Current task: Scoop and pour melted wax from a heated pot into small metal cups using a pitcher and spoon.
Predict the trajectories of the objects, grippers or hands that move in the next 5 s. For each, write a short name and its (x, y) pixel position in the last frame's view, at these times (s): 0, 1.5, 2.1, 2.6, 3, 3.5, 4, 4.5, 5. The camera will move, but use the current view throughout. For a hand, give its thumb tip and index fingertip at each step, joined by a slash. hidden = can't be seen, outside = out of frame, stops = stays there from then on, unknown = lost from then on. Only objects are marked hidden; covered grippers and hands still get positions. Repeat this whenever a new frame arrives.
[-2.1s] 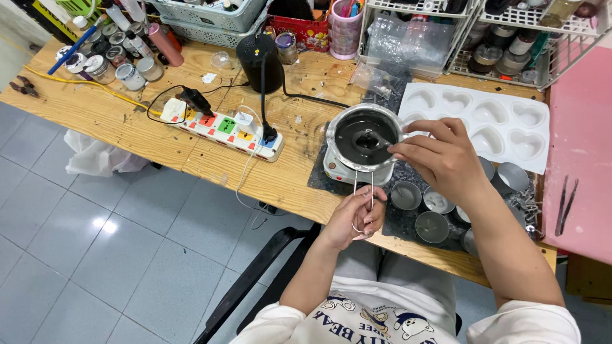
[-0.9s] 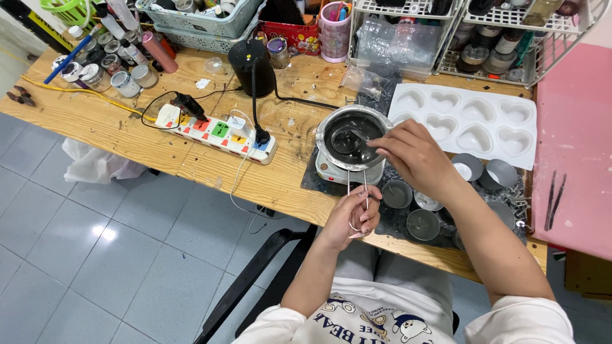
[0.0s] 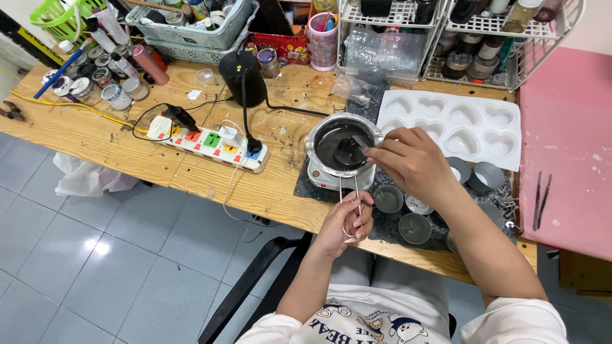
metal spoon: (358, 145) (356, 148) (344, 150) (358, 152) (350, 149) (337, 150) (359, 156) (360, 148) (376, 142)
small metal cup: (349, 153) (345, 153) (340, 157) (338, 159) (337, 152) (331, 157) (337, 158) (329, 159) (329, 157)
right hand: (377, 164)/(368, 153) (374, 166)/(364, 156) (360, 162)/(353, 155) (375, 176)/(367, 164) (367, 171)/(358, 159) (343, 159)/(347, 155) (369, 186)/(366, 174) (372, 175)/(369, 165) (394, 125)/(385, 134)

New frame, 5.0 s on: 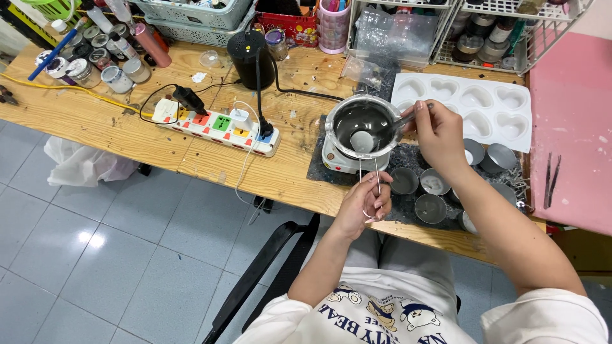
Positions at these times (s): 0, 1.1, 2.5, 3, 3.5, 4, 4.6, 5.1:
dark metal tweezers: (551, 182) (551, 182) (370, 112) (403, 132) (415, 140) stops
small metal cup: (362, 141) (362, 141) (347, 125) (369, 127) (383, 134) stops
left hand: (371, 175)/(389, 182) (385, 181)/(396, 181) (392, 176)/(402, 176) (390, 175)/(400, 177) (390, 177)/(399, 180) (389, 177)/(398, 178) (388, 179)/(397, 182) (388, 181)/(396, 184)
right hand: (418, 105)/(407, 115) (494, 141)/(501, 133) (376, 116)/(382, 113) (417, 143)/(416, 135) (427, 152)/(428, 145) stops

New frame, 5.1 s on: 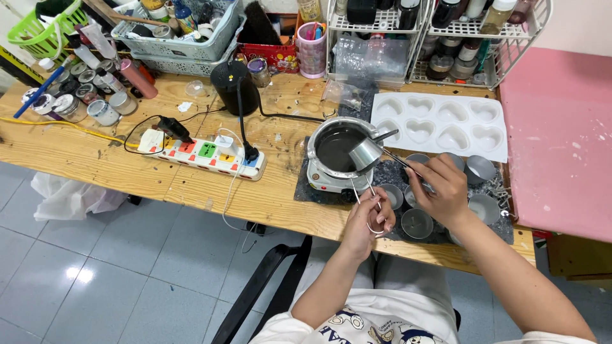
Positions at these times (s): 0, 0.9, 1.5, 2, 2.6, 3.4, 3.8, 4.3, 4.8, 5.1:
dark metal tweezers: (398, 160) (399, 162) (396, 155) (411, 98) (424, 150) (438, 182) (429, 188) (409, 147) (432, 132) (558, 152)
small metal cup: (365, 154) (368, 155) (360, 150) (385, 107) (394, 168) stops
small metal cup: (390, 197) (390, 197) (390, 197) (390, 197) (390, 197) (390, 197) (400, 198) (367, 154) (352, 140) (352, 140)
left hand: (375, 197)/(382, 199) (373, 194)/(381, 197) (374, 195)/(382, 197) (370, 195)/(378, 198) (360, 197)/(376, 200) (361, 197)/(378, 200) stops
right hand: (409, 168)/(410, 163) (411, 170)/(410, 162) (407, 162)/(407, 156) (421, 103)/(427, 107) (429, 154)/(433, 151) (433, 188)/(437, 181) (436, 193)/(435, 189) (407, 151)/(409, 148) (429, 138)/(433, 128) (559, 161)/(562, 154)

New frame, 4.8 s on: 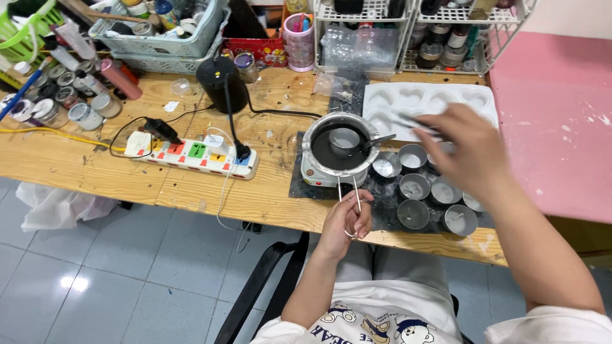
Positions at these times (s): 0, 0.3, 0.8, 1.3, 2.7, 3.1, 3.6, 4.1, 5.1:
metal spoon: (376, 141) (376, 141) (376, 141) (376, 141) (376, 141) (364, 142) (366, 142) (359, 153) (366, 134)
dark metal tweezers: (419, 125) (545, 140) (525, 163) (521, 163) (523, 172) stops
small metal cup: (344, 140) (344, 140) (344, 140) (344, 140) (344, 140) (344, 140) (331, 139) stops
right hand: (416, 132)/(420, 121) (546, 148)/(549, 141) (520, 173)/(531, 173) (519, 160)/(524, 158) (449, 159)/(455, 138) (374, 133)/(366, 135) (384, 122)/(375, 129) (370, 168)/(363, 160) (373, 147)/(366, 137)

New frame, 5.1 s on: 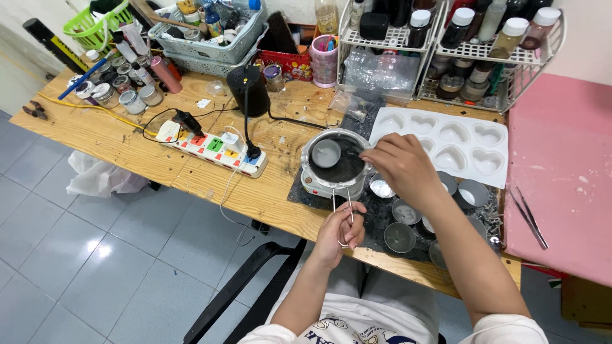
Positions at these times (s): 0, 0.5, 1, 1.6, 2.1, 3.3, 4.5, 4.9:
metal spoon: (358, 152) (354, 168) hidden hidden (369, 157) (370, 151) (372, 159) (369, 159)
small metal cup: (326, 154) (340, 170) (346, 157) (329, 151) (343, 166) (337, 170) stops
right hand: (371, 165)/(365, 156) (365, 173)/(357, 165) (362, 170)/(355, 159) (374, 160)/(368, 151) (372, 157)/(368, 150) (379, 150)/(374, 146) (378, 155)/(374, 155) (376, 154)/(373, 153)

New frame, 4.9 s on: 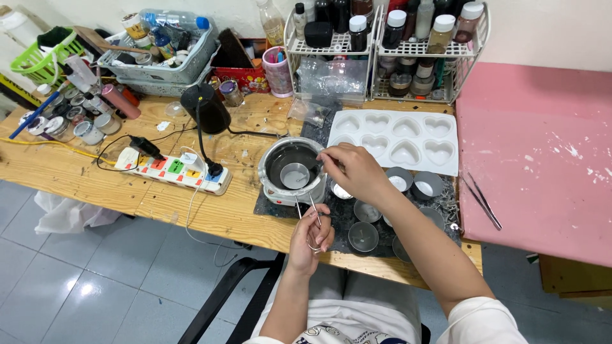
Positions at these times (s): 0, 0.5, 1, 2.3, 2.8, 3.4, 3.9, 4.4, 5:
metal spoon: (317, 165) (305, 162) (303, 164) (301, 167) (306, 166) (303, 164) stops
left hand: (314, 213)/(327, 213) (308, 212)/(322, 204) (307, 212)/(320, 207) (296, 212)/(316, 208) (289, 210)/(313, 207) (303, 213)/(321, 206) (308, 214)/(323, 207) (308, 215)/(324, 206) (314, 219)/(329, 209)
right hand: (324, 160)/(322, 159) (318, 165)/(312, 157) (319, 171)/(311, 163) (320, 174)/(311, 168) (322, 176)/(315, 167) (320, 175)/(313, 167) stops

